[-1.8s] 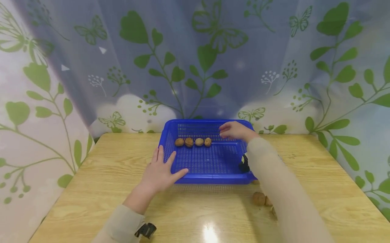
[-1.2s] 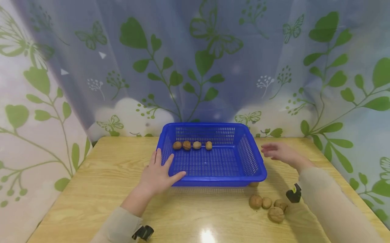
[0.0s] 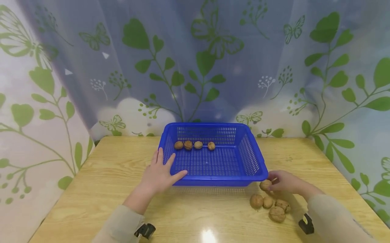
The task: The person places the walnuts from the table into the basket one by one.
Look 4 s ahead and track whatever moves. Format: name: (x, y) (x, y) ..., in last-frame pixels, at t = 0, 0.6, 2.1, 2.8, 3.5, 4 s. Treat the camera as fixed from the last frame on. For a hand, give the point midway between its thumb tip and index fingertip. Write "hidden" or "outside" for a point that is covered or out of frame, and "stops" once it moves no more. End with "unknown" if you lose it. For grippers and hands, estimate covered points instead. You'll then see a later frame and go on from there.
oval tan walnut: (266, 185) (271, 179) (276, 160) (264, 153) (248, 139) (236, 126)
right hand: (261, 181) (266, 176) (273, 158) (261, 151) (246, 137) (234, 126)

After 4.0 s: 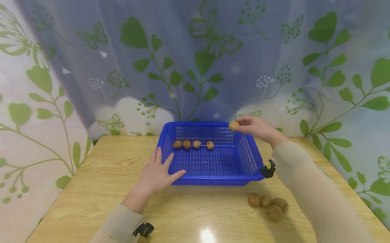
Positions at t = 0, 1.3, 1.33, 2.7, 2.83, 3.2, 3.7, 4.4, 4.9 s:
oval tan walnut: (234, 126) (222, 140) (222, 140) (215, 145) stops
walnut with dark crack: (280, 205) (280, 205) (280, 205) (280, 205) (280, 205) (280, 205) (280, 205) (280, 203) (283, 192)
right hand: (232, 125) (221, 139) (221, 139) (247, 139) (252, 144) (264, 160) (274, 180) (276, 197) (281, 186)

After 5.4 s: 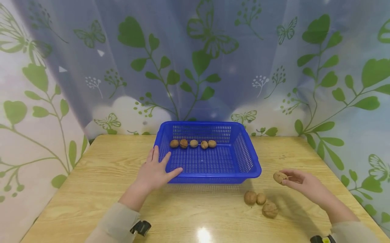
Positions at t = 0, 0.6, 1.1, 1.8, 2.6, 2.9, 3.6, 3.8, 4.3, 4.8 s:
walnut with dark crack: (280, 178) (274, 163) (253, 147) (230, 131) (223, 146) stops
right hand: (277, 173) (271, 159) (251, 145) (229, 130) (221, 144) (223, 142) (235, 132) (242, 137) (254, 157) (261, 181)

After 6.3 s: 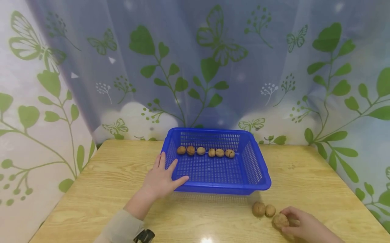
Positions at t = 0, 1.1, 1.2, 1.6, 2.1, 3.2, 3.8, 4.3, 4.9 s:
large wrinkled walnut: (280, 221) (287, 202) (286, 200) (279, 189) (264, 175) (215, 142) (196, 140) (186, 154) (184, 160)
right hand: (276, 218) (285, 197) (284, 195) (276, 185) (263, 172) (216, 142) (197, 140) (188, 153) (199, 142)

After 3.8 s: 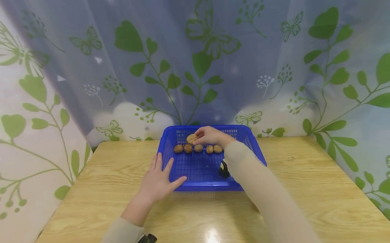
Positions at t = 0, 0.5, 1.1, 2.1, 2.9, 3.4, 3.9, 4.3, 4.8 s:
large wrinkled walnut: (192, 139) (183, 153) (182, 160) stops
small round pale walnut: (270, 206) (270, 206) (270, 206) (270, 206) (270, 206) (272, 205) (277, 202) (283, 187) (280, 167)
right hand: (194, 139) (185, 152) (195, 141) (264, 152) (269, 194) (265, 199) (271, 196) (275, 181) (273, 162)

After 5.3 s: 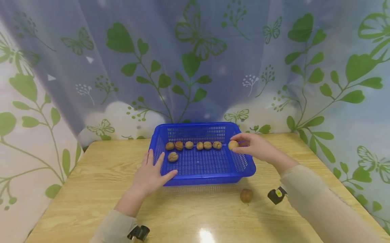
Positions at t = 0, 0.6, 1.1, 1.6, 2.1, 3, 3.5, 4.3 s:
small round pale walnut: (233, 145) (203, 135) (188, 139) (186, 145) (179, 152) stops
right hand: (230, 145) (202, 134) (187, 139) (187, 144) (196, 130) (238, 146) (252, 169) (244, 191)

